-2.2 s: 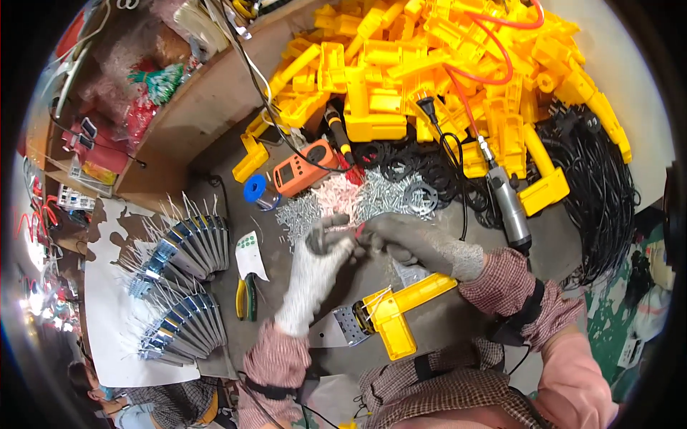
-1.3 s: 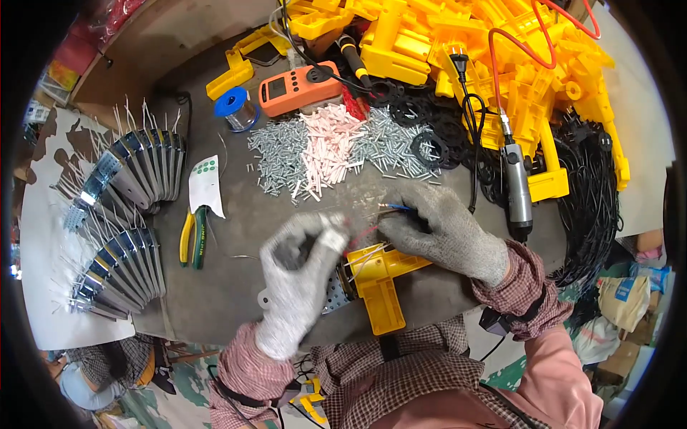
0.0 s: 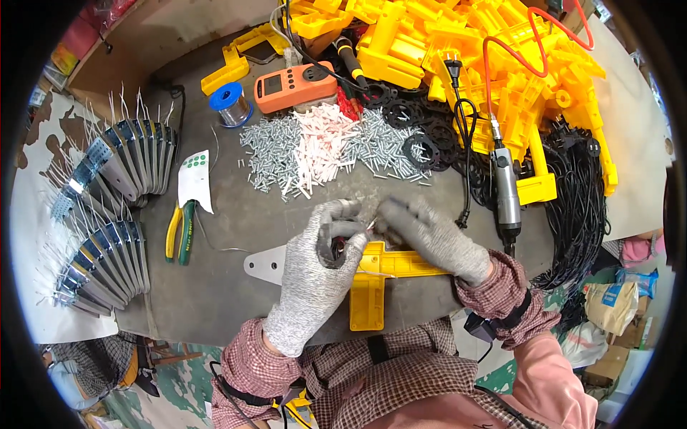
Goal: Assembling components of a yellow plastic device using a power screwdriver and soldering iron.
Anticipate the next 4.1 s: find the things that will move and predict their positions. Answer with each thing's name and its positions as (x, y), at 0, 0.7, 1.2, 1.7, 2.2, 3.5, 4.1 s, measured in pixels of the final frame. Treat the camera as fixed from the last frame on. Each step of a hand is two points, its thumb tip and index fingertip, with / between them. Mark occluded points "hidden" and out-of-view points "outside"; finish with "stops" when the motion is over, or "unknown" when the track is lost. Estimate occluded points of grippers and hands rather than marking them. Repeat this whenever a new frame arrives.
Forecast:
yellow housing with metal heating plate: (361, 264) (357, 266) (358, 266) (361, 264) (357, 274) (335, 278) (341, 264)
left hand: (362, 240)/(357, 215) (363, 241)/(362, 224) (365, 244)/(364, 232) (363, 247)/(359, 230) (350, 260)/(341, 239) (325, 272)/(309, 246) (340, 247)/(335, 238)
right hand: (382, 227)/(370, 213) (375, 229)/(367, 232) (379, 229)/(375, 230) (444, 287)/(425, 269) (486, 278)/(472, 277) (460, 329)/(445, 317) (362, 220)/(353, 220)

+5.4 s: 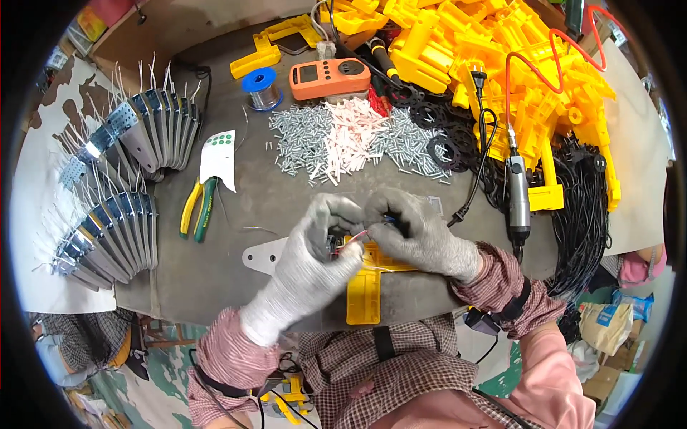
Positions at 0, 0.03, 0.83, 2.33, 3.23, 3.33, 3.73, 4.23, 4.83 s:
left hand: (359, 246)/(357, 215) (359, 245)/(355, 215) (364, 240)/(366, 193) (364, 238)/(368, 202) (353, 289)/(373, 273) (359, 287)/(376, 269) (367, 262)/(364, 244) (368, 253)/(367, 243) (357, 259)/(370, 249)
right hand: (370, 233)/(364, 224) (369, 236)/(365, 224) (380, 241)/(378, 218) (392, 243)/(376, 221) (377, 228)/(367, 222) (386, 228)/(375, 219) (393, 257)/(386, 238) (382, 243)/(377, 232) (379, 252)/(375, 236)

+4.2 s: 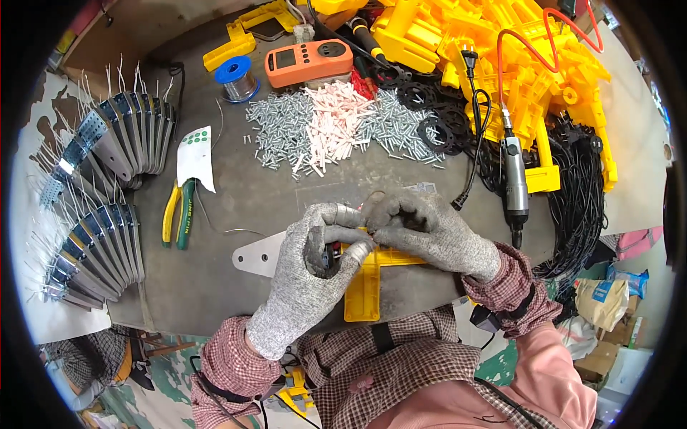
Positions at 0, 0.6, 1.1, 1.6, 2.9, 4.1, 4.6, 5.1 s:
black power cord with plug: (480, 139) (482, 137) (480, 135) (480, 137) hidden (482, 105) stops
black and yellow soldering iron: (366, 40) (366, 40) (366, 40) (366, 40) hidden (474, 41) (418, 107) (419, 105)
strand of solder wire: (222, 231) (222, 231) (222, 231) (222, 231) hidden (244, 193) (270, 200) (271, 203)
left hand: (364, 248)/(362, 238) (353, 256)/(366, 245) (366, 251)/(368, 226) (358, 250)/(354, 213) (419, 204)/(433, 174) (299, 213)/(320, 194) (335, 218)/(348, 207) (339, 214)/(354, 203)
right hand: (378, 236)/(372, 224) (375, 247)/(370, 228) (379, 247)/(373, 231) (373, 246)/(369, 229) (389, 224)/(371, 203) (466, 22)/(462, 18) (424, 64)/(410, 83) (425, 64)/(411, 84)

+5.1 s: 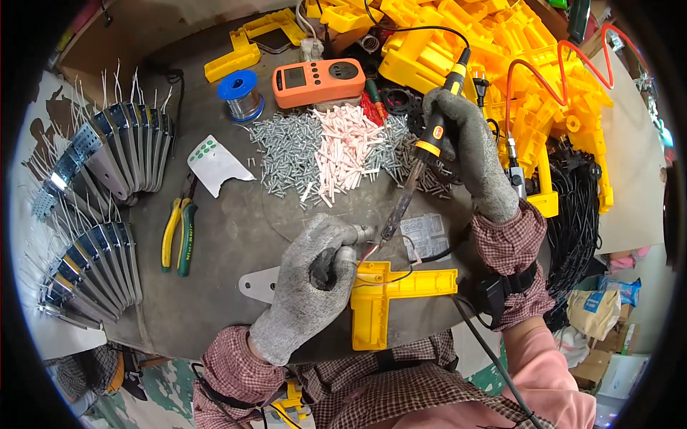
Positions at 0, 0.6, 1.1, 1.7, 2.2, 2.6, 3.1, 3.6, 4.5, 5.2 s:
yellow housing with metal heating plate: (363, 284) (363, 284) (363, 284) (363, 284) (363, 284) (363, 284) (373, 275) (372, 274) (370, 272) (349, 266)
black power cord with plug: (491, 134) (491, 134) (491, 134) (491, 134) (470, 201) (478, 179) (497, 179) (499, 178) (507, 172) (494, 160)
black and yellow soldering iron: (432, 137) (441, 154) (425, 159) (495, 79) (411, 72) (371, 65) (388, 62) stops
strand of solder wire: (277, 233) (288, 246) (290, 245) (174, 205) (207, 237) stops
green-handled screwdriver: (375, 97) (375, 97) (375, 97) (375, 97) (375, 97) (375, 97) (375, 97) (375, 97) hidden (392, 105)
left hand: (349, 248)/(364, 237) (351, 280)/(363, 262) (359, 279)/(371, 258) (215, 290)/(231, 258) (411, 266)/(426, 235) (415, 243)/(411, 228) (368, 278)/(372, 269) (357, 281)/(375, 253) (368, 283)/(382, 267) (350, 306)/(366, 278)
right hand: (439, 94)/(423, 113) (444, 103)/(433, 126) (414, 152)/(417, 136) (508, 79)/(495, 75) (408, 82)/(412, 65) (409, 104)/(401, 85) (417, 272)/(406, 256) (412, 255)/(408, 254) (391, 214)/(380, 206) (402, 127)/(406, 116)

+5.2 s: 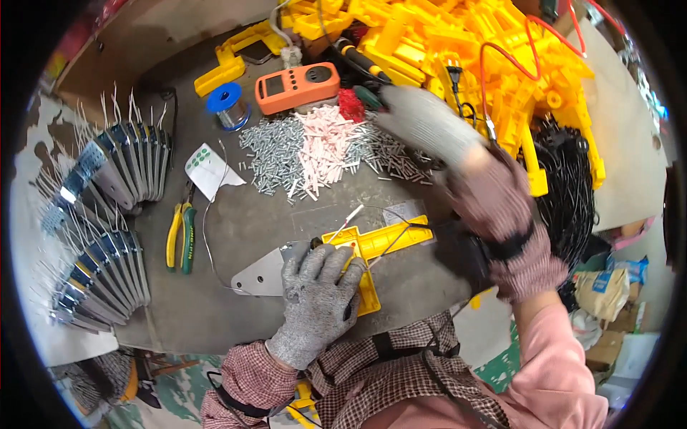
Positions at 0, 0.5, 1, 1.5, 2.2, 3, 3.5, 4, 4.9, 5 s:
yellow housing with metal heating plate: (341, 255) (346, 255) (350, 273) (343, 249) (334, 247) (326, 249) (333, 244) (331, 246) (337, 243) (332, 244)
black power cord with plug: (468, 123) (468, 123) (468, 123) (485, 153) (468, 155) (460, 164) stops
green-handled screwdriver: (368, 99) (398, 222) (418, 167) (432, 124) stops
yellow plastic housing cover: hidden hidden hidden hidden hidden hidden hidden (500, 53) (363, 239) (359, 240)
left hand: (345, 293)/(357, 265) (353, 294)/(364, 263) (457, 194)/(443, 143) (392, 237)/(370, 188) (347, 276)/(356, 252) (379, 307)/(351, 260) (385, 303)/(358, 259) (386, 303)/(359, 261) (366, 315)/(366, 276) (365, 308)/(364, 268)
right hand: (382, 119)/(386, 109) (381, 250)/(374, 237) (362, 243)/(359, 229) (447, 212)/(448, 199) (431, 224)/(417, 207) (380, 229)/(348, 219) (476, 109)/(468, 88) (480, 65)/(475, 68) (381, 242)/(371, 214) (381, 240)/(371, 215)

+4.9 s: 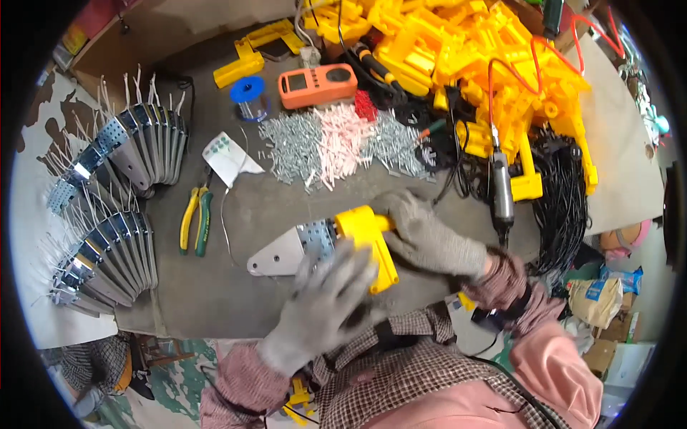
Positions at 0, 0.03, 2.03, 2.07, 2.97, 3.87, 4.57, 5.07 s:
left hand: (369, 304)/(370, 266) (368, 298)/(369, 258) (346, 310)/(363, 290) (346, 310)/(363, 291) (304, 228)/(317, 209) (286, 165)/(284, 157) (259, 204)/(266, 192) (402, 206)/(400, 198)
right hand: (384, 236)/(376, 210) (384, 234)/(376, 211) (399, 300)/(379, 287) (398, 299)/(378, 287) (359, 201)/(351, 190) (295, 142)/(289, 135) (431, 219)/(427, 199) (412, 230)/(411, 208)

